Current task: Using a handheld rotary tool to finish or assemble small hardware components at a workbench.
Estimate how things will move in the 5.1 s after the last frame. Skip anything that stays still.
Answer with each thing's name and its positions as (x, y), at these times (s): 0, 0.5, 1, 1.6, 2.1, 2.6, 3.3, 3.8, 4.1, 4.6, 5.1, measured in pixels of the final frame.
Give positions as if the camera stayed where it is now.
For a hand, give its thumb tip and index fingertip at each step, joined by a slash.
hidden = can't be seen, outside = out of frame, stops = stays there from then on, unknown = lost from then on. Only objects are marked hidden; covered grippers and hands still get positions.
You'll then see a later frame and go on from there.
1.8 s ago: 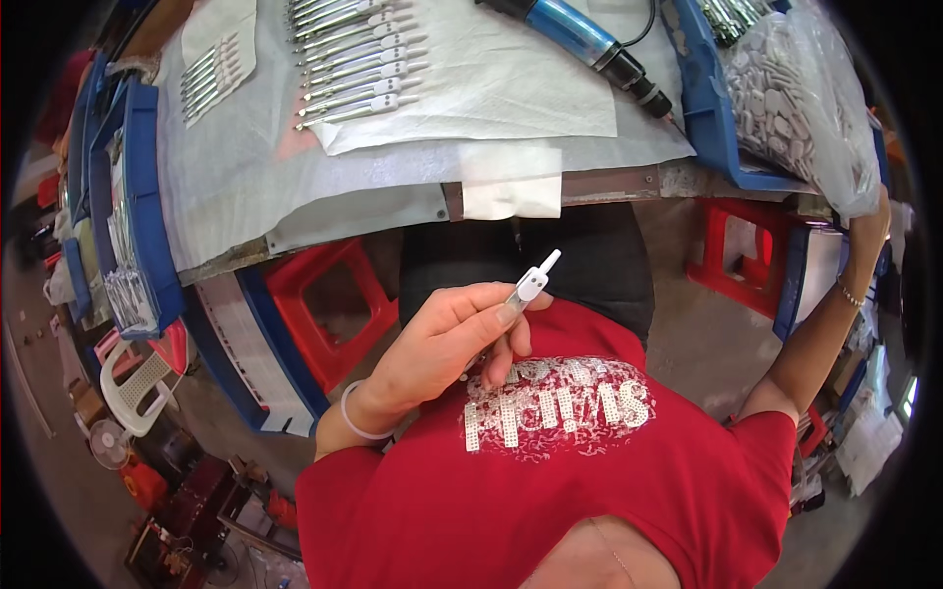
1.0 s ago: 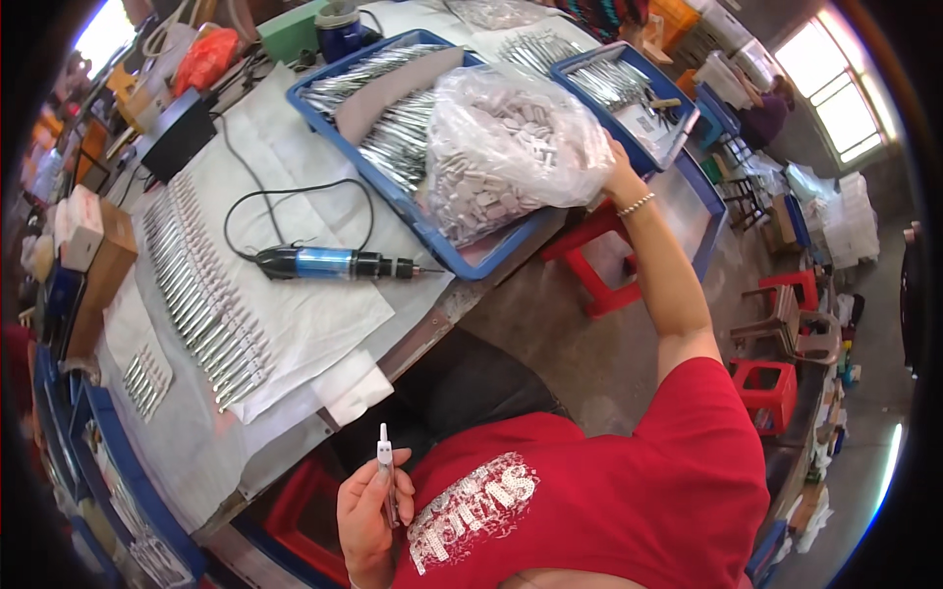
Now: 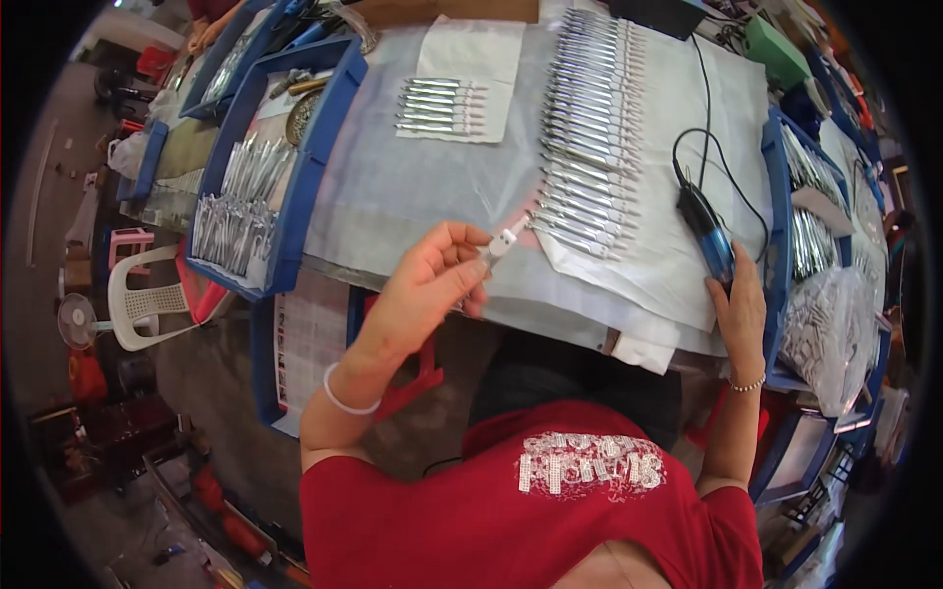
blue and black electric screwdriver: (709, 236) (807, 299) (817, 334) (808, 393) (788, 453) (783, 453) (791, 396) (786, 383) (779, 397) (782, 420) (722, 417)
silver drafting compass with white head: (486, 261) (441, 73) stops
silver drafting compass with white head: hidden hidden hidden hidden hidden hidden (602, 172) (597, 169) (591, 176) (582, 184) (618, 391)
left hand: (483, 264)/(488, 245) (441, 76)/(450, 71) (450, 81)/(458, 80) (468, 84)/(468, 85) (513, 356)/(519, 360) (440, 317)/(566, 315) (587, 163)/(599, 154) (586, 170)/(593, 157) (583, 171)/(587, 159) (587, 194)/(588, 180) (623, 369)/(636, 398)
right hand: (717, 280)/(739, 243) (781, 348)/(797, 287) (785, 381)/(810, 292) (789, 427)/(809, 363) (763, 485)/(790, 411) (759, 479)/(788, 415) (748, 422)/(774, 368) (743, 420)/(765, 364) (725, 434)/(755, 374) (723, 453)/(765, 393) (668, 428)/(694, 387)

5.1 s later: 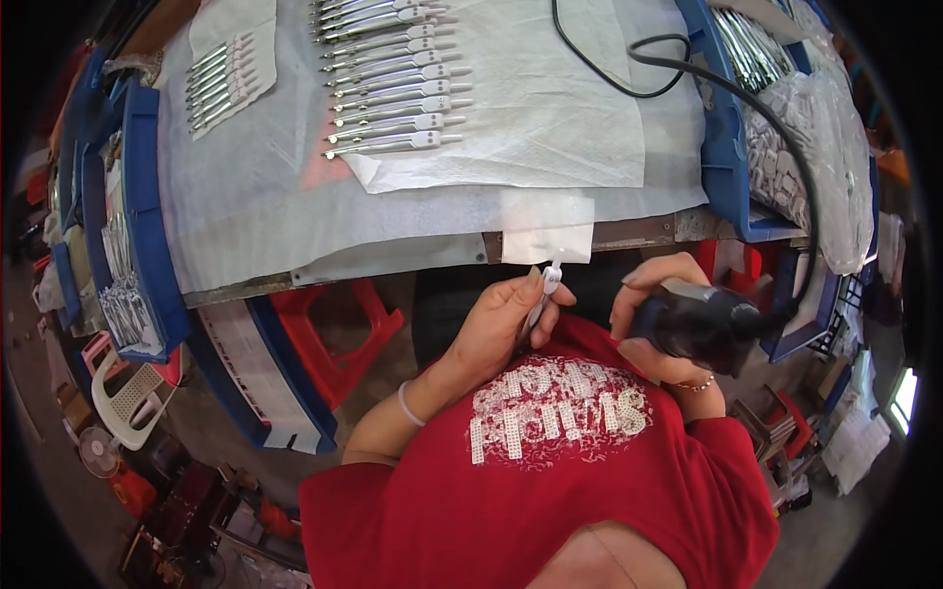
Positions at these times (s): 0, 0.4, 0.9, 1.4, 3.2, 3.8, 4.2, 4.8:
blue and black electric screwdriver: (685, 321) (623, 285) (603, 242) (589, 247) (591, 354) (582, 342) (608, 349) (597, 345)
silver drafting compass with white head: (541, 299) (540, 284) (548, 272) (547, 279) stops
left hand: (533, 273)/(568, 301) (523, 256)/(559, 281) (547, 276)/(565, 282) (550, 277)/(559, 301) (553, 277)/(574, 279) stops
right hand: (609, 348)/(631, 281) (575, 316)/(584, 264) (559, 284)/(569, 230) (570, 280)/(564, 227) (543, 415)/(597, 366) (541, 400)/(587, 343) (572, 429)/(617, 343) (552, 402)/(594, 352)

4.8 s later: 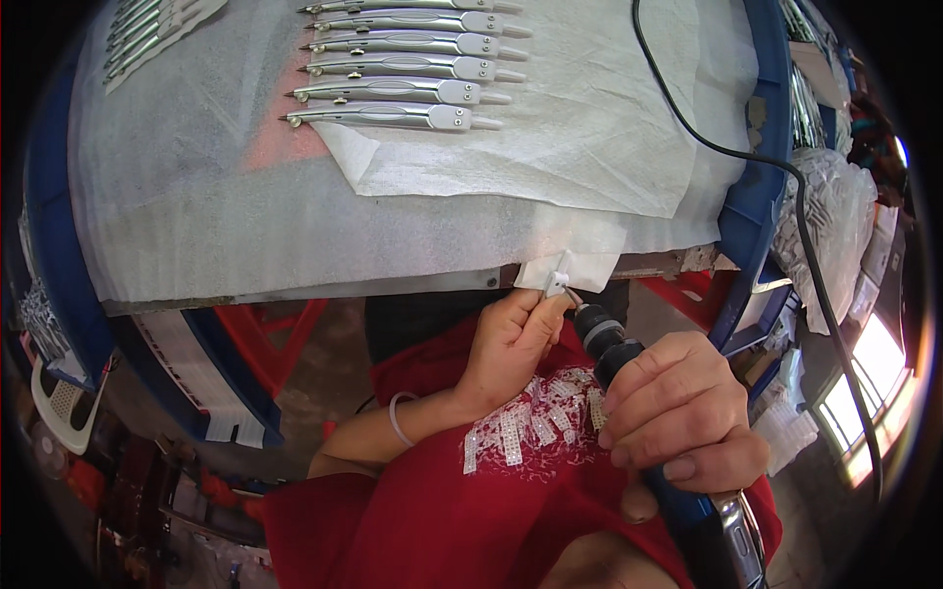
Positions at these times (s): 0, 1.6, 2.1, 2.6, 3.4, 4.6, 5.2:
blue and black electric screwdriver: (670, 456) (659, 466) (680, 453) (737, 438) (796, 343) (762, 329) (746, 353)
silver drafting compass with white head: (551, 293) (552, 294) (551, 292) (553, 293) (446, 258) hidden hidden
left hand: (558, 298)/(574, 304) (558, 298)/(576, 304) (558, 301)/(571, 310) (551, 289)/(573, 305) (452, 242)/(483, 209) unknown
right hand: (619, 505)/(672, 468) (610, 513)/(670, 477) (624, 508)/(694, 464) (692, 491)/(770, 417) (772, 379)/(763, 278) (699, 371)/(716, 284) (679, 404)/(701, 317)

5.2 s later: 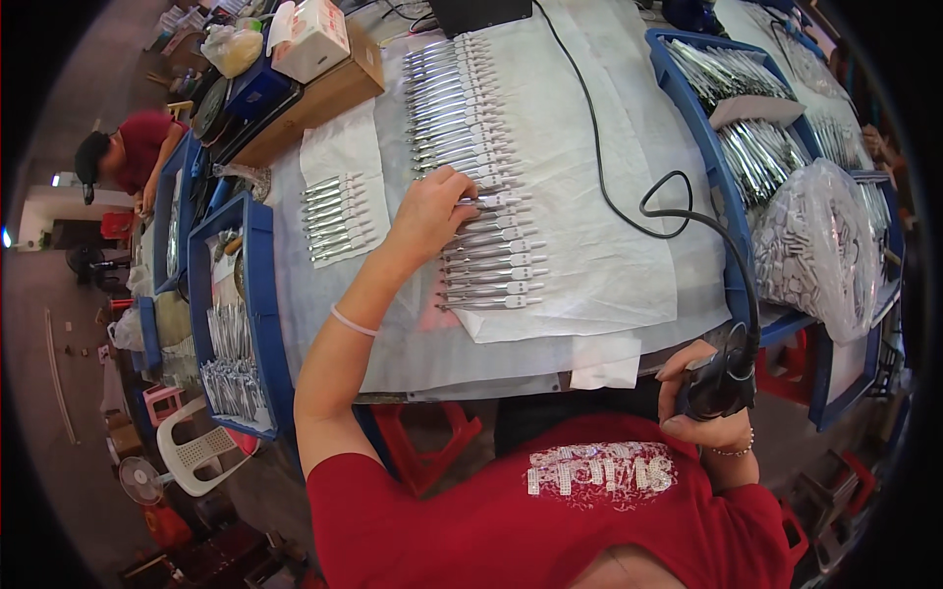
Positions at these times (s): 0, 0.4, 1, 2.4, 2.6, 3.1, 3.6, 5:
blue and black electric screwdriver: (716, 386) (699, 390) (736, 414) (678, 377) (678, 376) (636, 363) (653, 440) (605, 444)
silver drafting compass with white head: (483, 202) (484, 201) (514, 345) (610, 406) (602, 399) (605, 396) (608, 392) (619, 395)
left hand: (472, 205)/(470, 193) (474, 211)/(469, 199) (520, 345)/(527, 326) (598, 388)/(624, 402) (590, 382)/(615, 397) (592, 385)/(615, 399) (607, 392)/(622, 396) (612, 398)/(624, 407)
right hand: (665, 434)/(669, 372) (651, 436)/(654, 382) (677, 448)/(689, 387) (644, 399)/(650, 363) (644, 398)/(650, 361) (611, 391)/(618, 357) (646, 496)/(674, 431) (586, 475)/(608, 449)

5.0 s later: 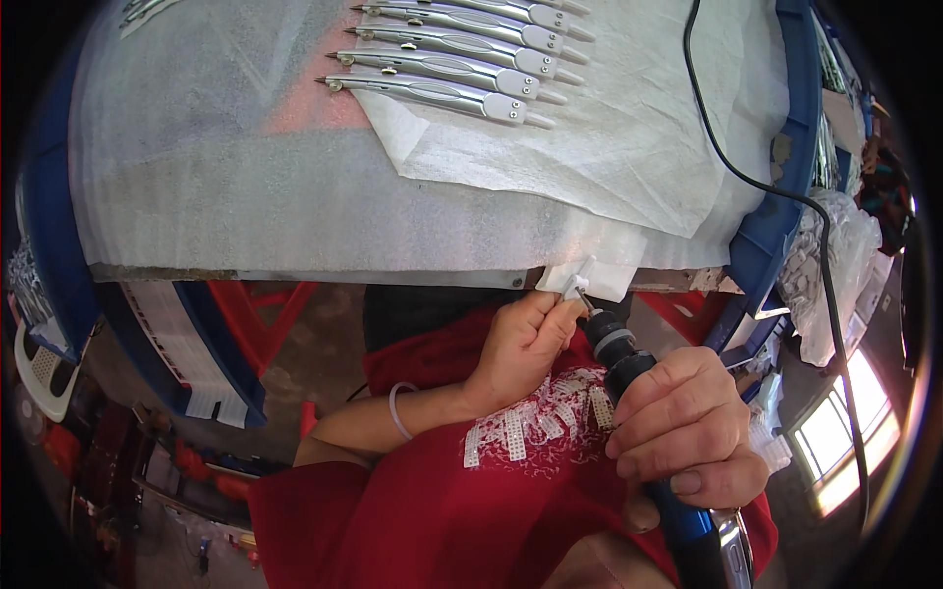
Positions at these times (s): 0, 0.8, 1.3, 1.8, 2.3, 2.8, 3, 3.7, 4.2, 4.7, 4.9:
blue and black electric screwdriver: (667, 464) (697, 471) (689, 465) (695, 457) (688, 473) (686, 465) (677, 465) (690, 467) (688, 466) (742, 328) (712, 310)
silver drafting compass with white head: (569, 296) (566, 297) (568, 296) (567, 296) (569, 294) (570, 294) (569, 294) (570, 296) (567, 295) (566, 360) (583, 384)
left hand: (573, 305)/(581, 320) (571, 302)/(585, 313) (570, 302)/(582, 315) (570, 303)/(582, 314) (571, 302)/(584, 311) (576, 303)/(583, 319) (573, 301)/(578, 319) (574, 303)/(585, 313) (571, 301)/(582, 311) (554, 294)/(594, 334) (563, 310)/(606, 356)
right hand: (627, 506)/(680, 480) (640, 527)/(723, 488) (636, 506)/(691, 468) (645, 509)/(708, 466) (632, 529)/(707, 492) (659, 498)/(685, 473) (646, 502)/(680, 470) (635, 522)/(704, 482) (643, 511)/(699, 469) (687, 363)/(691, 271) (681, 342)/(656, 262)

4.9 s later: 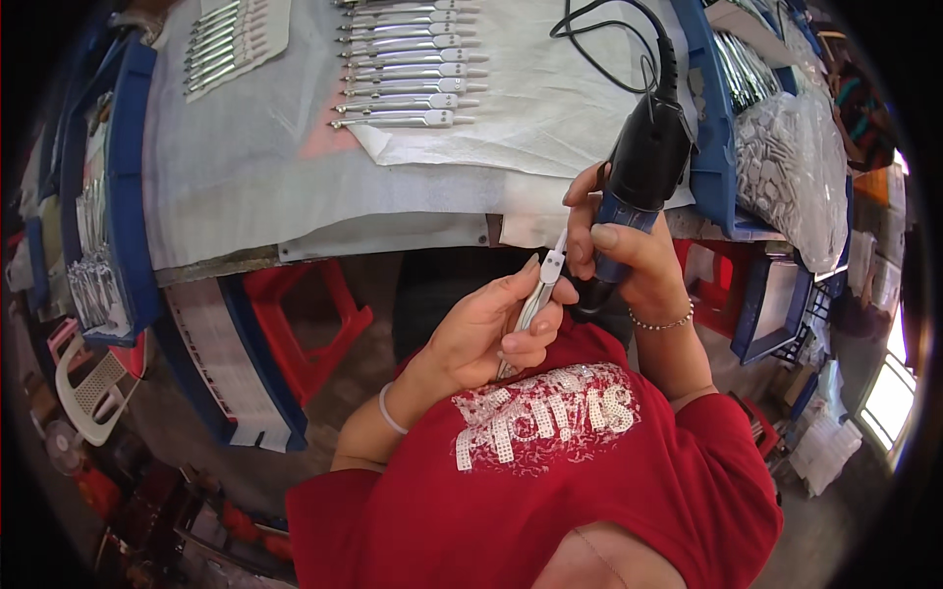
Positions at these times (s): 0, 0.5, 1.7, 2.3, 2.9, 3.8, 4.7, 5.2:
blue and black electric screwdriver: (631, 206) (658, 192) (715, 204) (690, 196) (711, 263) (711, 291) (637, 238) (639, 255)
silver drafting compass with white head: (535, 302) (543, 296) outside (241, 1) (228, 1) stops
silver drafting compass with white head: hidden hidden hidden hidden (413, 9) (407, 16) (524, 280) (524, 277)
left hand: (521, 261)/(568, 292) (537, 258)/(577, 292) (225, 4)/outside (235, 7)/outside (367, 23)/(378, 9) (396, 11)/outside (517, 250)/(550, 272) (512, 250)/(548, 272)
right hand: (598, 231)/(574, 191) (636, 218)/(595, 184) (684, 243)/(659, 184) (651, 244)/(637, 183) (656, 316)/(656, 239) (645, 348)/(650, 270) (579, 272)/(586, 224) (588, 284)/(592, 239)

